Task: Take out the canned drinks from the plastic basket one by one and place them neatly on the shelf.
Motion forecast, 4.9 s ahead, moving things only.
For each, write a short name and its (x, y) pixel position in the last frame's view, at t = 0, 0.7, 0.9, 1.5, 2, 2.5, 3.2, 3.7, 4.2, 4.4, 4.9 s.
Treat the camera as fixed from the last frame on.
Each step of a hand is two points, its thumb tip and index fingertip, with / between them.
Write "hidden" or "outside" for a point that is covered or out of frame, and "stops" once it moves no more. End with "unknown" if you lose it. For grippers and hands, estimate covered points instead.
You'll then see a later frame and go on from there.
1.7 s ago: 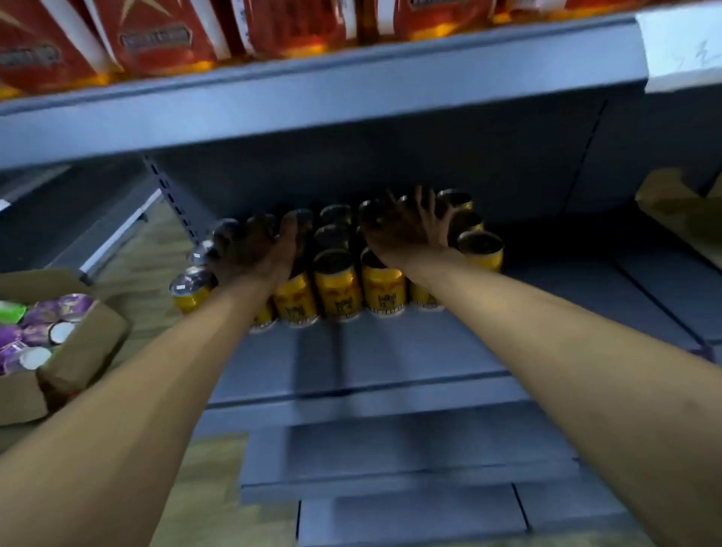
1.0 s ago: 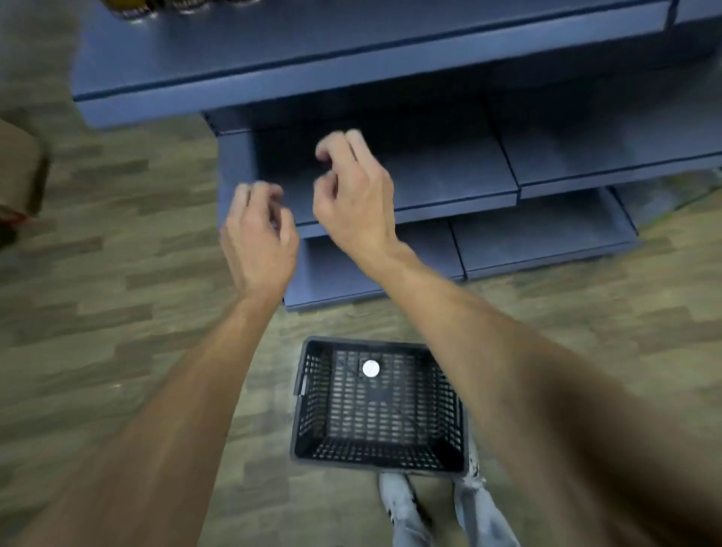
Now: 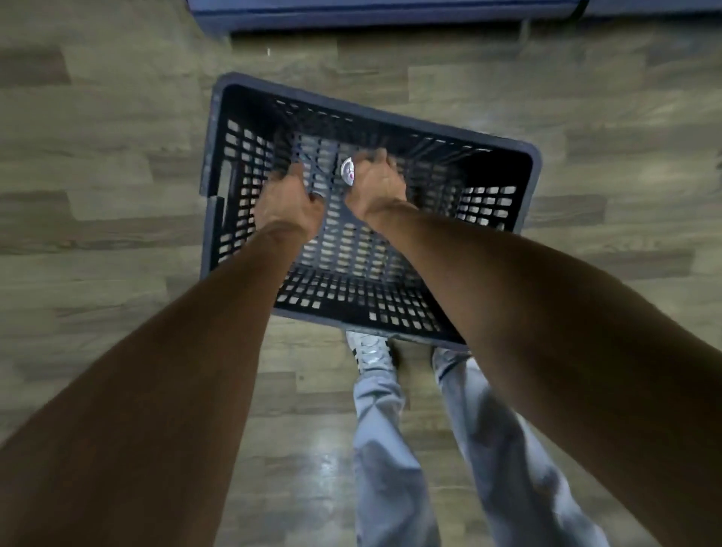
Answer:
gold drink can: (350, 171) (351, 165) (350, 179) (323, 156) hidden hidden hidden hidden hidden hidden hidden
left hand: (317, 191)/(302, 175) (317, 209)/(303, 186) (311, 214)/(298, 194) (320, 177)/(303, 140) unknown
right hand: (352, 191)/(358, 162) (343, 191)/(343, 151) (358, 184)/(347, 165) (323, 177)/(328, 134) unknown

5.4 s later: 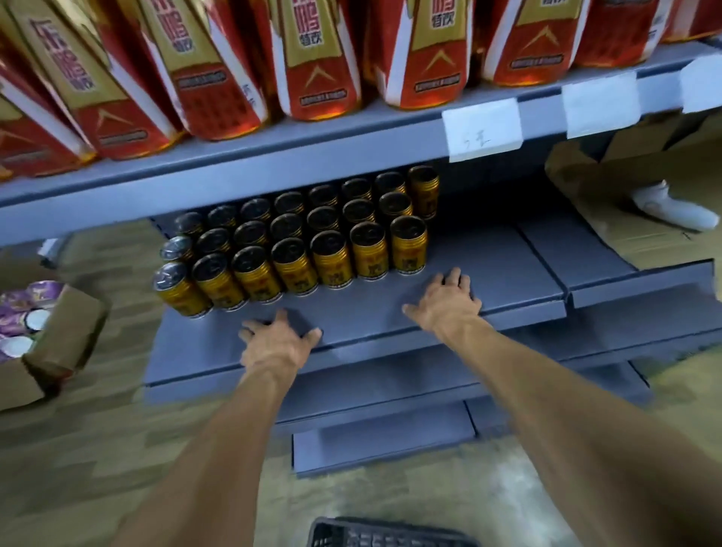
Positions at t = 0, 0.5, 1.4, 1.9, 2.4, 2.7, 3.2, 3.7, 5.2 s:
gold drink can: (408, 245) (404, 247) (438, 228) (430, 220) stops
gold drink can: (369, 250) (369, 250) (369, 250) (369, 250) (370, 258) (360, 244) (356, 234) (361, 242) (459, 193)
left hand: (318, 328)/(281, 312) (312, 336)/(280, 320) (309, 333)/(281, 311) (311, 334)/(278, 314) (388, 241)/(381, 200) (389, 249)/(371, 210) (383, 260)/(373, 213) (370, 265)/(370, 216) (475, 193)/(470, 154)
right hand: (404, 302)/(442, 272) (395, 270)/(430, 223) (424, 237)/(451, 212) (426, 258)/(443, 236) (438, 281)/(447, 272) (435, 277)/(445, 264) (429, 277)/(444, 255) (426, 275)/(441, 253) (437, 276)/(460, 251)

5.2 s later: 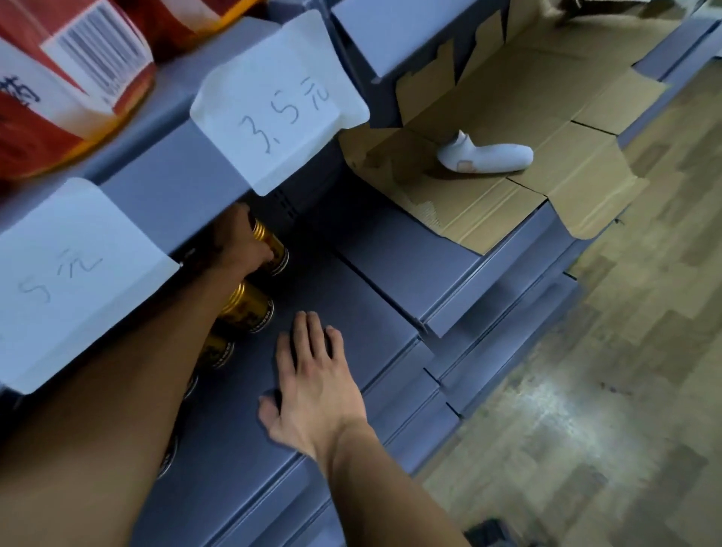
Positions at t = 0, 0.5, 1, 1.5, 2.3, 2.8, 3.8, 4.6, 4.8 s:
gold drink can: (65, 497) (65, 497) (65, 497) (150, 454) (257, 282) (261, 285) (248, 293) stops
left hand: (272, 251)/(241, 205) (210, 242)/(197, 225) (177, 521)/(109, 545) (157, 532)/outside (174, 521)/(118, 544) (174, 522)/outside (170, 527)/outside (96, 528)/outside (74, 535)/(19, 496)
right hand: (269, 393)/(291, 332) (276, 379)/(299, 320) (140, 499)/(144, 422) (170, 466)/(188, 389) (270, 287)/(277, 246) (308, 314)/(305, 271) (280, 335)/(291, 289) (267, 363)/(283, 328) (268, 367)/(283, 333)

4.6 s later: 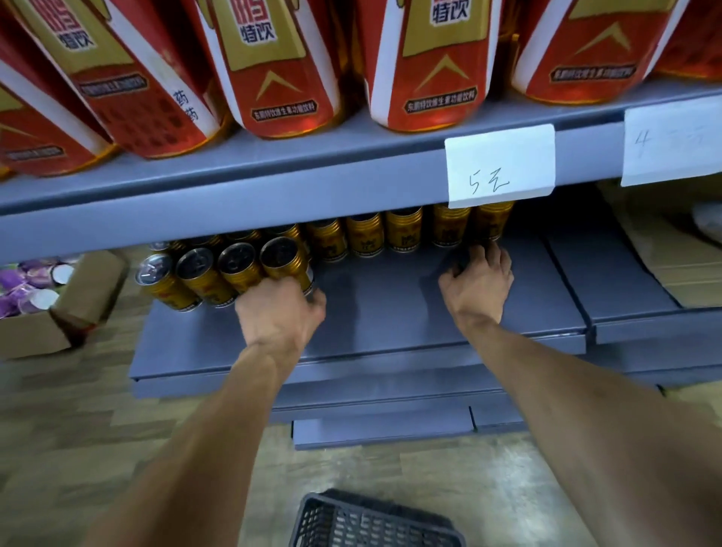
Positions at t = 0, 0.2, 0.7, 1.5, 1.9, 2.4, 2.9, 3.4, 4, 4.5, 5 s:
gold drink can: (287, 264) (290, 272) (294, 268) (293, 261) (324, 277) (399, 251) (397, 261) stops
left hand: (313, 292)/(290, 302) (291, 287)/(275, 243) (295, 283)/(283, 241) (309, 277)/(283, 221) (337, 290)/(319, 239) (412, 271)/(401, 219) (267, 265)/(247, 229) (247, 285)/(236, 257) (271, 288)/(259, 263) (246, 286)/(237, 264) (224, 291)/(165, 262)
right hand: (456, 272)/(471, 257) (454, 275)/(467, 261) (454, 272)/(467, 261) (403, 289)/(424, 267) (414, 288)/(440, 270) (412, 288)/(438, 261) (401, 291)/(435, 269) (393, 292)/(428, 269) (405, 298)/(439, 278) (401, 291)/(435, 272) (397, 294)/(432, 275)

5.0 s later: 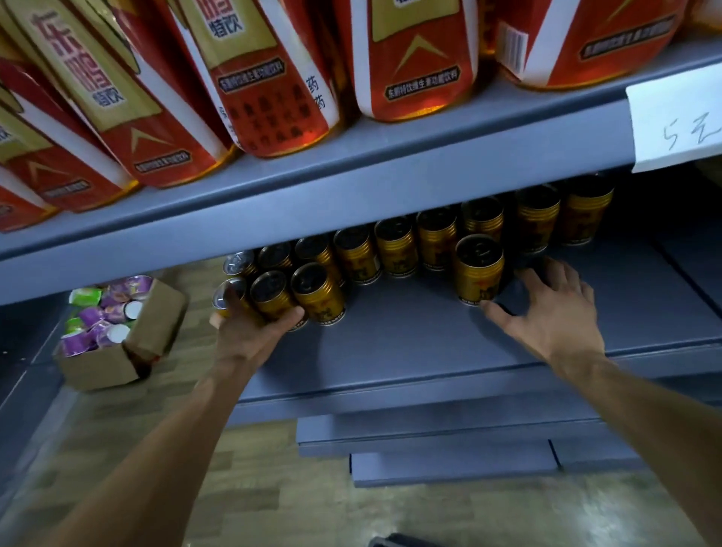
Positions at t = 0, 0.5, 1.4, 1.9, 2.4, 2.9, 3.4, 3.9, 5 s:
gold drink can: (478, 268) (478, 268) (478, 268) (406, 281) (361, 284) (356, 284) stops
gold drink can: (437, 237) (437, 237) (437, 237) (437, 237) (437, 237) (437, 237) (437, 237) (433, 268) (395, 275)
left hand: (302, 309)/(244, 284) (327, 301)/(282, 253) (314, 336)/(305, 347) (324, 339)/(316, 349) (323, 339)/(316, 347) (320, 342)/(313, 350) stops
right hand: (486, 302)/(521, 280) (488, 302)/(522, 279) (481, 306)/(509, 282) (383, 309)/(422, 279) (373, 314)/(378, 286) (355, 312)/(367, 274) (444, 252)/(433, 202) (420, 287)/(421, 233) (394, 290)/(396, 250)

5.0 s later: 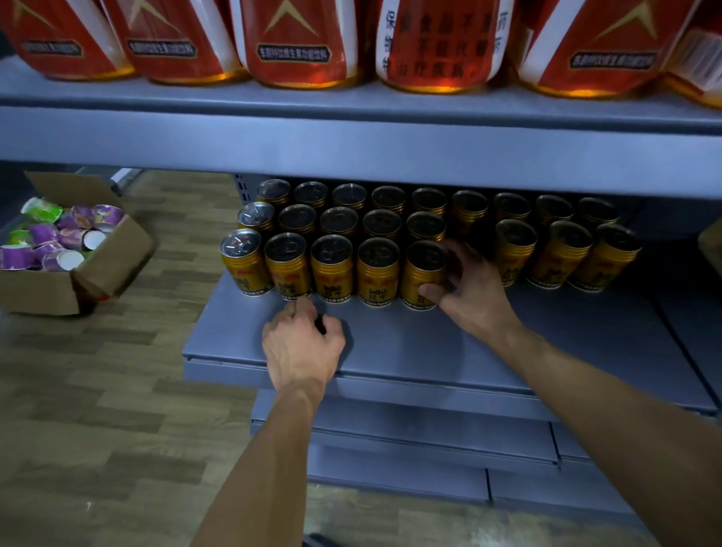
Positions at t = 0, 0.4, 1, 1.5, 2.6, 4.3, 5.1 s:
gold drink can: (561, 254) (561, 254) (561, 254) (561, 254) (561, 254) (499, 309) (269, 311)
gold drink can: (512, 250) (523, 249) (502, 298) (319, 326) (220, 298) (244, 287) (234, 294)
left hand: (322, 319)/(313, 324) (327, 322)/(316, 328) (326, 325)/(316, 335) (309, 355)/(313, 312) (221, 324)/(192, 272) (261, 310)/(239, 240) (250, 320)/(228, 241)
right hand: (417, 289)/(429, 250) (501, 258)/(507, 217) (492, 304)/(498, 283) (315, 343)/(326, 308) (390, 315)/(372, 301) (484, 298)/(511, 280) (261, 338)/(283, 299)

